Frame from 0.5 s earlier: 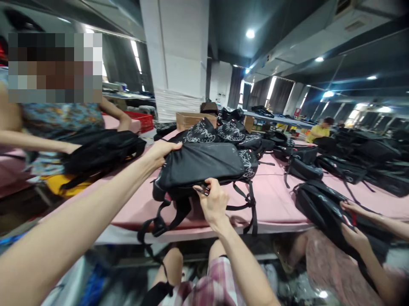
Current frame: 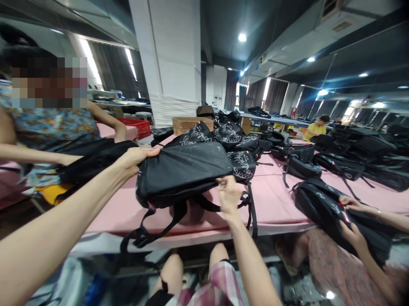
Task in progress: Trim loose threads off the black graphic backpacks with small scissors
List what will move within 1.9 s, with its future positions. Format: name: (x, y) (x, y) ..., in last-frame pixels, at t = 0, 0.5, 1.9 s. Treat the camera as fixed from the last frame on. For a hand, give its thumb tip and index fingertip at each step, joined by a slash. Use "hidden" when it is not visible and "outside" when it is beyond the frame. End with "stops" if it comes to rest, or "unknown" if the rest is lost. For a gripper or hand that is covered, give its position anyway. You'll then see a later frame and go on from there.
black backpack with white graphic and lettering: (184, 174) (181, 176) (183, 228)
small thread scissors: (222, 184) (239, 178) (224, 237)
left hand: (162, 154)/(165, 151) (163, 155)/(165, 154) (149, 294)/(141, 272)
right hand: (221, 181)/(220, 182) (230, 177)/(232, 173) (219, 241)/(218, 232)

